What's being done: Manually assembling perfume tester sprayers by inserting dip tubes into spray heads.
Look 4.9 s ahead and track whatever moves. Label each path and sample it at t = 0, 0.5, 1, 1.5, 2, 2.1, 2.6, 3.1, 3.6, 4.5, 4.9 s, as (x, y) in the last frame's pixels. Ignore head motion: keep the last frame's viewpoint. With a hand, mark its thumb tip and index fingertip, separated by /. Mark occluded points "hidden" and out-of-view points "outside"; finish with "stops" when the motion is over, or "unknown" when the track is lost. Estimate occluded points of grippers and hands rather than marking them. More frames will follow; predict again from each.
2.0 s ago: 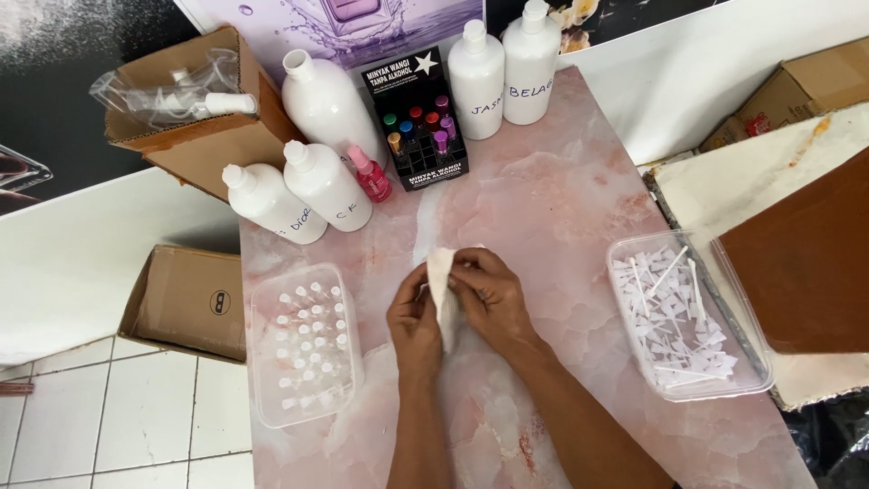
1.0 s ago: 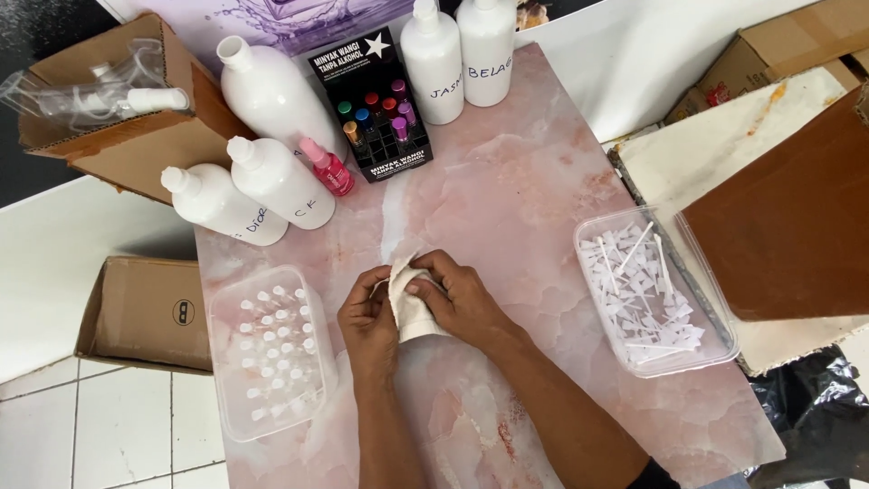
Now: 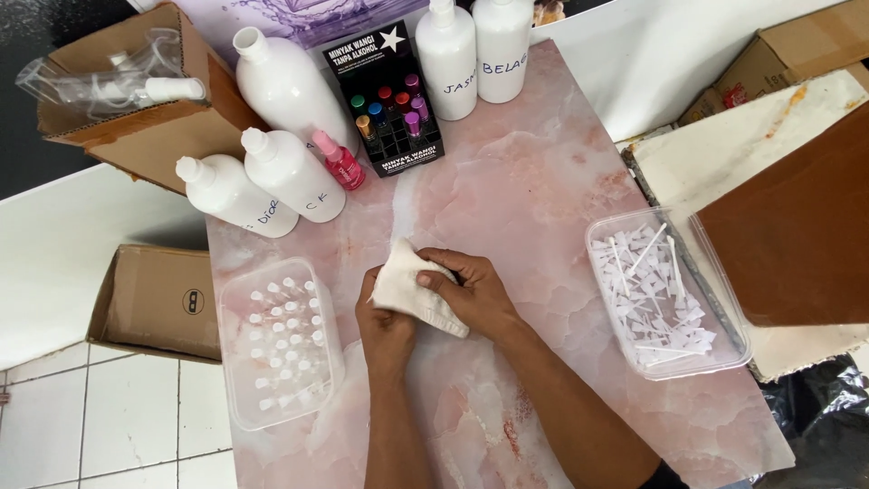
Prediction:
white cloth: (411, 288) (410, 295) (407, 292) (434, 289) (434, 294) (435, 283) (446, 286) (435, 287) (469, 342) (416, 301) (416, 301)
small clear glass vial: hidden hidden hidden hidden hidden (411, 305) (408, 303) (399, 308) (389, 322) (382, 310) (378, 305)
left hand: (411, 290)/(408, 277) (401, 289)/(403, 282) (398, 277)/(403, 268) (423, 283)/(421, 261) (423, 301)/(421, 281) (417, 305)/(417, 284) (426, 309)/(408, 290) (410, 312)/(396, 295) (384, 320)/(408, 318) (416, 313)/(405, 299) (384, 310)/(372, 289)
right hand: (419, 275)/(412, 259) (424, 285)/(408, 279) (410, 289)/(401, 266) (436, 276)/(424, 272) (431, 284)/(426, 286) (438, 268)/(430, 275) (442, 275)/(439, 270) (439, 271)/(428, 277) (484, 328)/(471, 330) (414, 305)/(411, 305) (428, 292)/(413, 291)

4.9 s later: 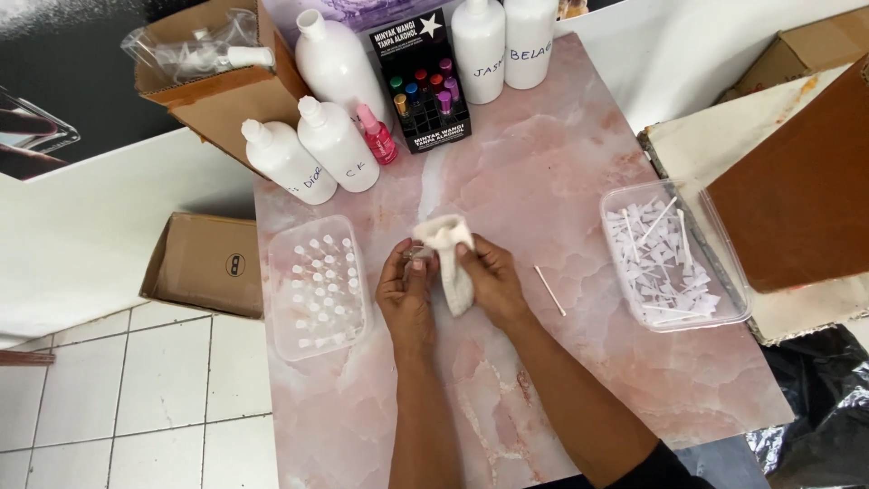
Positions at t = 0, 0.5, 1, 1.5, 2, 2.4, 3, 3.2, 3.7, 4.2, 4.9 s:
white cloth: (449, 254) (430, 257) (439, 261) (458, 260) (434, 253) (440, 256) (451, 267) (461, 277) (452, 256) (454, 270) (442, 256)
small clear glass vial: (415, 255) hidden hidden hidden hidden hidden (436, 255) (438, 259) (437, 264) (437, 269) hidden
left hand: (421, 259)/(411, 241) (444, 259)/(435, 249) (438, 258)/(429, 248) (452, 266)/(439, 244) (435, 261)/(427, 246) (453, 265)/(441, 252) (444, 264)/(439, 250) (437, 262)/(434, 245) (460, 273)/(447, 256) (453, 268)/(436, 258) (450, 266)/(438, 253)
right hand: (461, 246)/(447, 245) (441, 266)/(434, 248) (442, 263)/(444, 242) (464, 243)/(448, 242) (448, 257)/(440, 240) (455, 253)/(440, 240) (463, 247)/(443, 257) (462, 240)/(445, 259) (460, 245)/(452, 256) (451, 250)/(438, 246) (448, 257)/(441, 260)

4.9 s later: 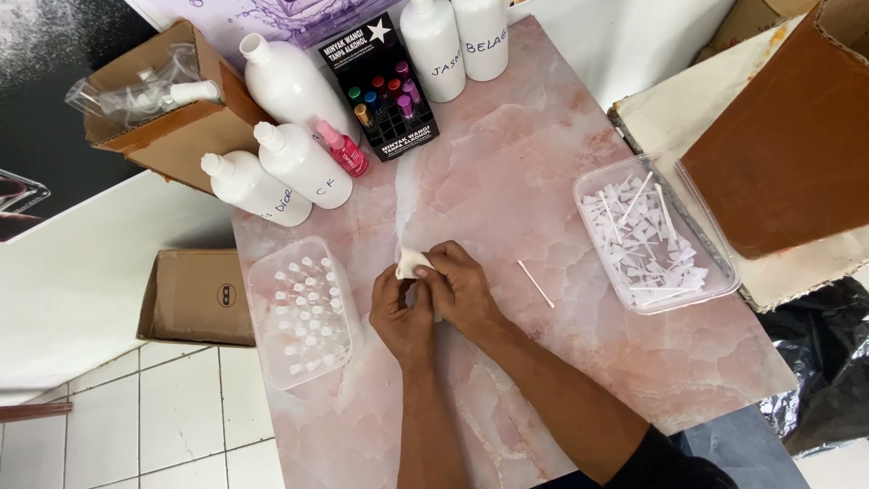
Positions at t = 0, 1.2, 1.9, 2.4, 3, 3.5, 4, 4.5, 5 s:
white cloth: (413, 266) (459, 300) stops
small clear glass vial: hidden (409, 286) (437, 284) (423, 252) (419, 241) (408, 247) (407, 236) (404, 231) (406, 241)
white cotton swab: (536, 283) (536, 283) (499, 225) (470, 219) (447, 217) (429, 231) (417, 239) (411, 227) (414, 239)
left hand: (424, 275)/(409, 264) (414, 287)/(405, 279) (441, 291)/(437, 277) (431, 258)/(421, 246) (425, 245)/(420, 234) (426, 247)/(407, 229) (411, 242)/(395, 228) (406, 239)/(394, 225) (400, 242)/(395, 224)
right hand: (420, 266)/(414, 270) (508, 306)/(510, 288) (500, 237)/(499, 229) (482, 207)/(476, 191) (461, 204)/(456, 202) (445, 220)/(441, 219) (431, 249)/(422, 237) (434, 226)/(424, 228) (432, 232)/(421, 238)

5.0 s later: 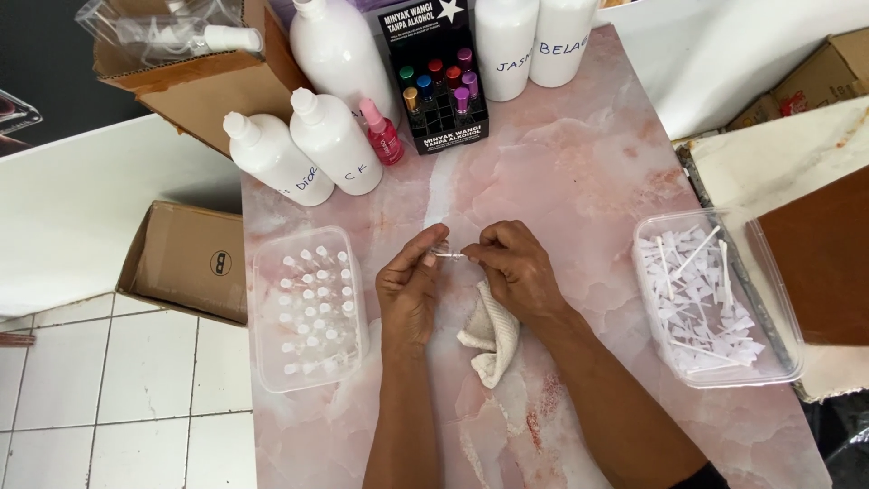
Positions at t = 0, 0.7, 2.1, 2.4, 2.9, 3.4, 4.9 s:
left hand: (437, 253)/(435, 232) (437, 253)/(427, 230) (452, 258)/(435, 238) (452, 262)/(435, 239) (451, 263)/(432, 241) (433, 246)/(432, 232) (441, 251)/(444, 243)

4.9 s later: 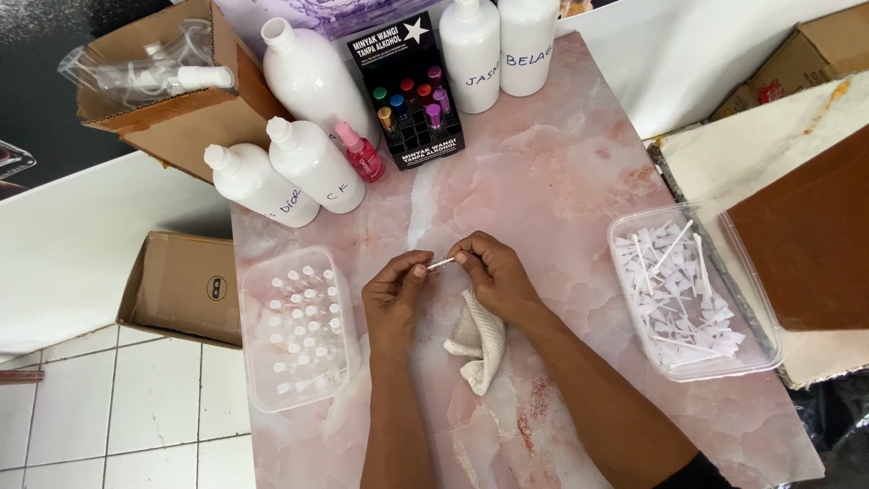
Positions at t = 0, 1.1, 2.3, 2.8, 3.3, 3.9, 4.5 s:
left hand: (421, 264)/(424, 255) (422, 264)/(428, 253) (424, 268)/(425, 254) (443, 277)/(434, 259) (418, 261)/(427, 255) (443, 277)/(433, 256) (425, 268)/(422, 254)

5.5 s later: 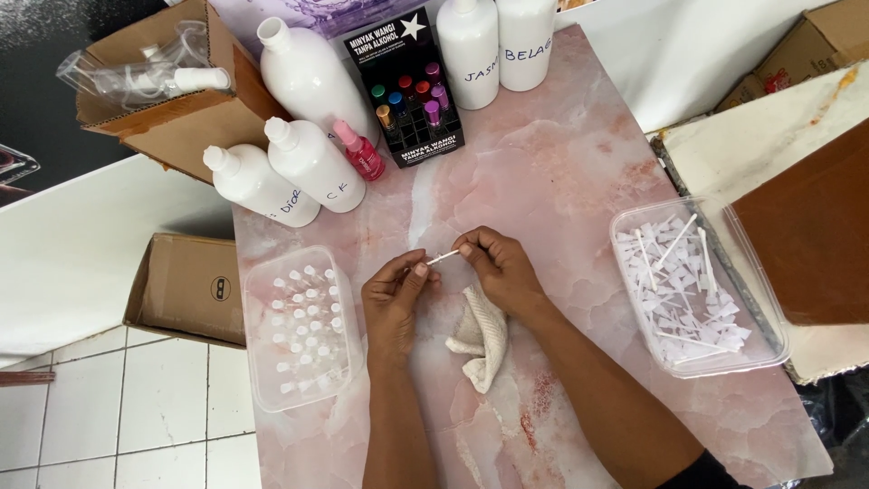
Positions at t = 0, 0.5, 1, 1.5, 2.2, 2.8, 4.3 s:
left hand: (424, 265)/(422, 253) (443, 277)/(433, 261) (423, 264)/(425, 252) (441, 277)/(434, 264) (434, 271)/(425, 258) (406, 255)/(438, 258) (436, 272)/(425, 260)

